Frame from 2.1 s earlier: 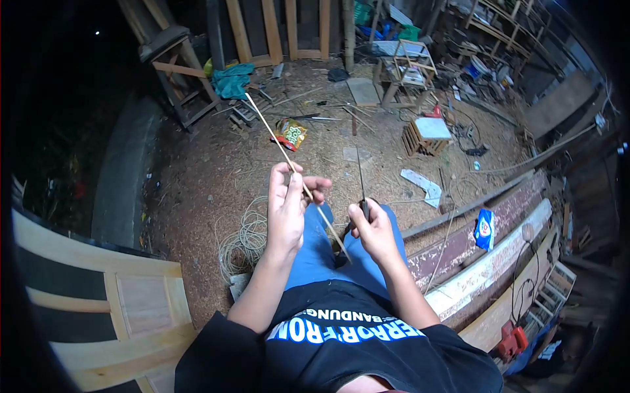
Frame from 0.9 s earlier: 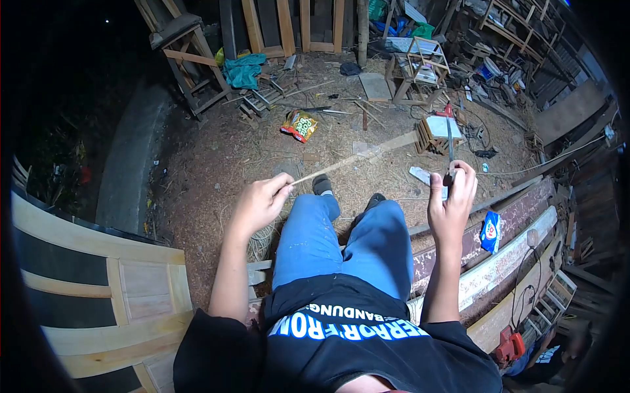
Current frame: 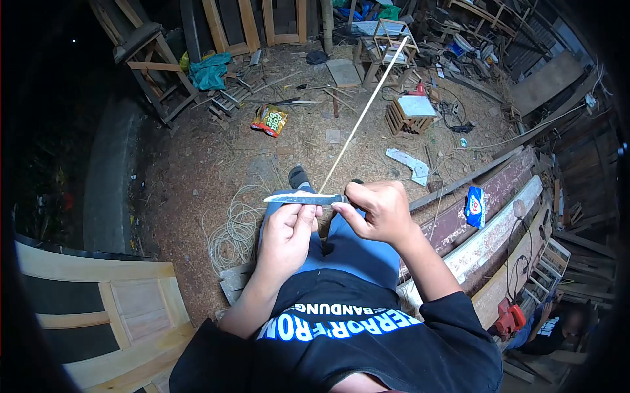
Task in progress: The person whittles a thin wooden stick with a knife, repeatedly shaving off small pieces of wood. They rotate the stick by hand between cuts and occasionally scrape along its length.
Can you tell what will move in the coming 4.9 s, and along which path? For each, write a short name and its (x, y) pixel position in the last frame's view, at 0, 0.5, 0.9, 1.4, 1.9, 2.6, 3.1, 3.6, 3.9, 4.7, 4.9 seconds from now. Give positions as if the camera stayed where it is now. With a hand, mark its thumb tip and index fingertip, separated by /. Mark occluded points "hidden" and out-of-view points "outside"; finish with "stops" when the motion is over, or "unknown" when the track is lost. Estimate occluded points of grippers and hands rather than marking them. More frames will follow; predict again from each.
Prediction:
thin wooden stick: (360, 119) (354, 136) (359, 139) (373, 148) (389, 141) (411, 103) (416, 54) (417, 22) (419, 20) (387, 6) (365, 3)
knife with dark handle: (327, 199) (351, 181) (339, 205) (375, 172) (394, 162) (421, 106) (429, 62) (396, 100) (404, 78) (338, 100) (325, 89)
left hand: (313, 202)/(321, 212) (312, 212)/(318, 224) (315, 217)/(320, 225) (334, 220)/(337, 230) (350, 210)/(353, 220) (374, 165)/(377, 177) (377, 124)/(382, 137) (380, 98)/(388, 112) (380, 109)/(388, 117) (320, 111)/(325, 117) (304, 110)/(308, 114)
right hand: (334, 208)/(362, 207) (355, 188)/(380, 193) (344, 214)/(367, 215) (378, 182)/(395, 193) (392, 174)/(409, 183) (405, 119)/(412, 130) (424, 73)/(426, 91) (405, 107)/(428, 114) (417, 89)/(439, 103) (351, 110)/(390, 110) (336, 99)/(377, 101)

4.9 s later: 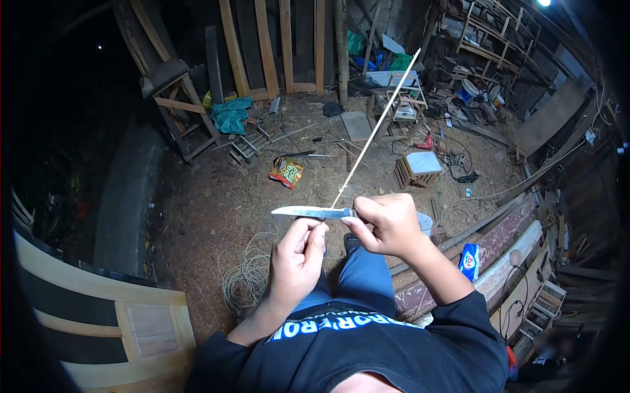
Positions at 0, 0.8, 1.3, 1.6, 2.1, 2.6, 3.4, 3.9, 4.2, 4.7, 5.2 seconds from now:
thin wooden stick: (371, 137) (352, 146) (355, 155) (356, 156) (362, 142) (369, 146) (359, 149) (365, 155) (367, 167) (363, 170) (354, 157)
knife with dark handle: (337, 213) (337, 196) (344, 160) (354, 161) (329, 216) (345, 212) (346, 206) (351, 202) (345, 216) (378, 178) (345, 201)
left hand: (322, 230)/(325, 232) (305, 233)/(307, 235) (304, 233)/(306, 235) (313, 238)/(316, 241) (317, 224)/(325, 235) (321, 230)/(328, 241) (316, 228)/(321, 243) (318, 237)/(323, 248) (320, 241)/(324, 255) (318, 242)/(322, 250) (317, 237)/(325, 242)
right hand: (344, 222)/(371, 222) (339, 207)/(363, 207) (345, 175)/(347, 181) (337, 177)/(339, 181) (335, 222)/(352, 224) (342, 221)/(370, 220) (344, 213)/(372, 214) (352, 212)/(377, 215) (350, 216)/(371, 221) (361, 184)/(365, 183) (352, 210)/(355, 204)

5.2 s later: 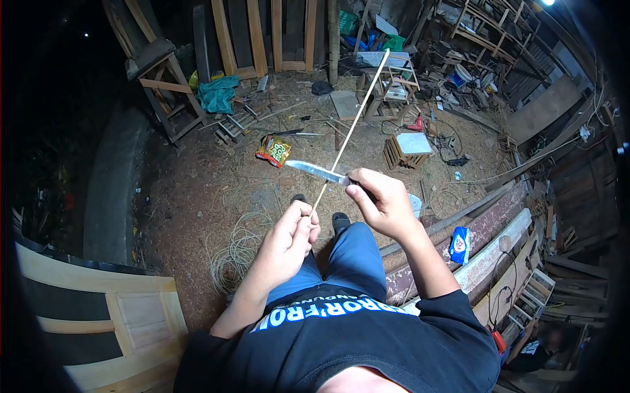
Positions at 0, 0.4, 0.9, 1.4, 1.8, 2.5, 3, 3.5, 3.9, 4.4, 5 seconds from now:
thin wooden stick: (349, 133) (362, 135) (371, 141) (363, 138) (366, 144) (363, 146) (344, 174) (347, 160) (345, 156) (341, 155) (326, 156)
knife with dark handle: (340, 179) (333, 193) (330, 207) (332, 202) (326, 209) (333, 197) (387, 136) (358, 146) (343, 179) (337, 195) (342, 176)
left hand: (310, 218)/(318, 223) (316, 213)/(323, 216) (316, 212)/(323, 218) (315, 214)/(317, 221) (313, 218)/(316, 218) (309, 219)/(310, 223) (299, 236)/(300, 236) (319, 211)/(326, 218) (314, 212)/(320, 220) (311, 214)/(315, 224) (302, 210)/(307, 223)
right hand: (347, 189)/(350, 183) (341, 202)/(345, 195) (335, 215)/(353, 211) (336, 206)/(356, 208) (332, 215)/(353, 214) (345, 195)/(359, 198) (364, 146)/(362, 150) (354, 156)/(354, 166) (344, 188)/(357, 193) (337, 200)/(360, 200) (340, 182)/(362, 184)

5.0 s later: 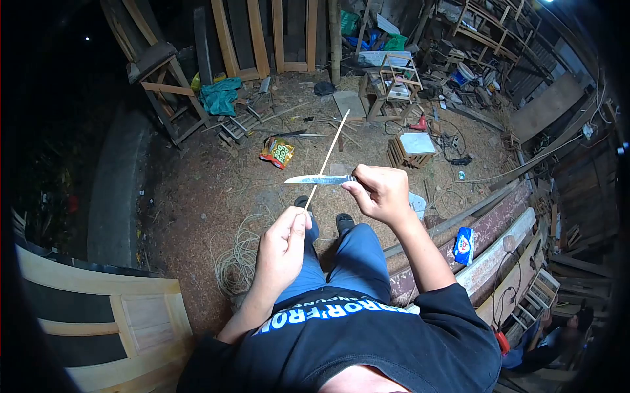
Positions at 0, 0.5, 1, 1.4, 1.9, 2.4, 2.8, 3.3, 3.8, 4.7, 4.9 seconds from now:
thin wooden stick: (327, 160) (324, 169) (326, 177) (343, 172) (346, 172) (340, 176) (357, 176) (350, 176) (354, 163) (347, 180) (343, 173)
knife with dark handle: (344, 180) (348, 175) (370, 158) (331, 212) (346, 195) (361, 165) (338, 216) (402, 148) (347, 205) (398, 140) (359, 192)
left hand: (303, 215)/(309, 228) (301, 223)/(309, 231) (297, 231)/(302, 234) (308, 230)/(314, 230) (311, 232)/(316, 235) (312, 234)/(315, 236) (318, 230)/(323, 235) (319, 224)/(324, 230) (324, 213)/(328, 227) (317, 227)/(321, 240) (318, 221)/(324, 233)
right hand: (341, 186)/(364, 188) (347, 184)/(361, 192) (373, 164)/(384, 175) (332, 219)/(355, 218) (344, 202)/(361, 205) (361, 174)/(375, 183) (339, 222)/(362, 221) (408, 158)/(408, 172) (349, 207)/(366, 211) (396, 149)/(398, 162) (361, 195)/(373, 200)

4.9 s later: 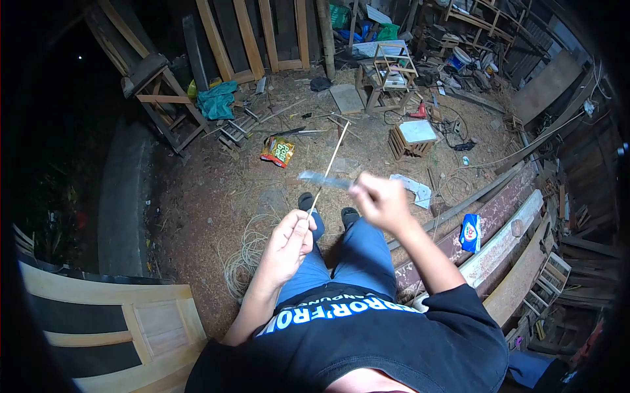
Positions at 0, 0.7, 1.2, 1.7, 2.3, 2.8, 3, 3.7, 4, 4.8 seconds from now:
knife with dark handle: (348, 185) (359, 169) (346, 183) (337, 206) (343, 194) (347, 184) (348, 180) (344, 189) (375, 142) (350, 167)
left hand: (306, 218)/(314, 230) (309, 227)/(312, 235) (306, 222)/(311, 232) (309, 223)/(313, 227) (309, 221)/(312, 223) (312, 218)/(316, 222) (312, 217)/(316, 221) (308, 220)/(310, 221) (304, 220)/(308, 224) (305, 213)/(309, 216)
right hand: (350, 188)/(363, 192) (359, 172)/(373, 182) (351, 189)/(365, 195) (336, 208)/(359, 208) (341, 196)/(364, 202) (342, 193)/(363, 197) (344, 189)/(367, 194) (350, 184)/(368, 189) (378, 147)/(389, 162) (348, 177)/(366, 186)

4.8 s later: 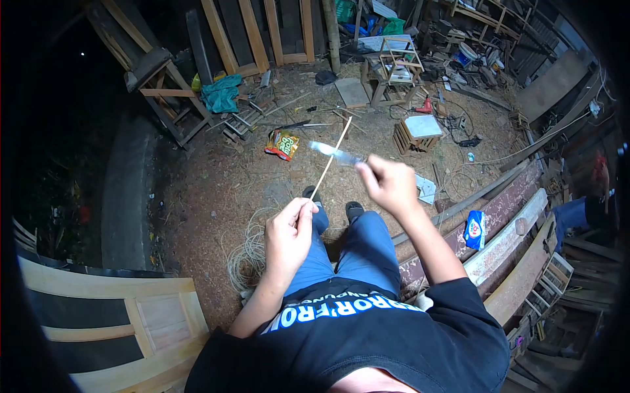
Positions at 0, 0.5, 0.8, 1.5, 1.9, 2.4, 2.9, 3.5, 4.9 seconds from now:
thin wooden stick: (331, 159) (333, 171) (335, 185) (362, 210) (359, 185) (365, 182) (306, 178) (335, 197) (390, 134)
knife with dark handle: (355, 160) (360, 165) (388, 144) (388, 193) (371, 194) (403, 163) (377, 188) (376, 182) (369, 204)
left hand: (309, 207)/(313, 210) (306, 217)/(307, 217) (305, 229)/(307, 230) (344, 227)/(344, 229) (342, 213)/(349, 212) (344, 208)/(349, 214) (306, 176)/(307, 171) (314, 197)/(308, 174) (352, 202)/(358, 214)
right hand: (353, 171)/(371, 180) (362, 169)/(374, 178) (381, 153)/(386, 165) (369, 193)/(369, 194) (374, 203)/(380, 202) (407, 171)/(409, 179) (365, 199)/(376, 200) (367, 198)/(382, 196) (373, 211)/(393, 216)

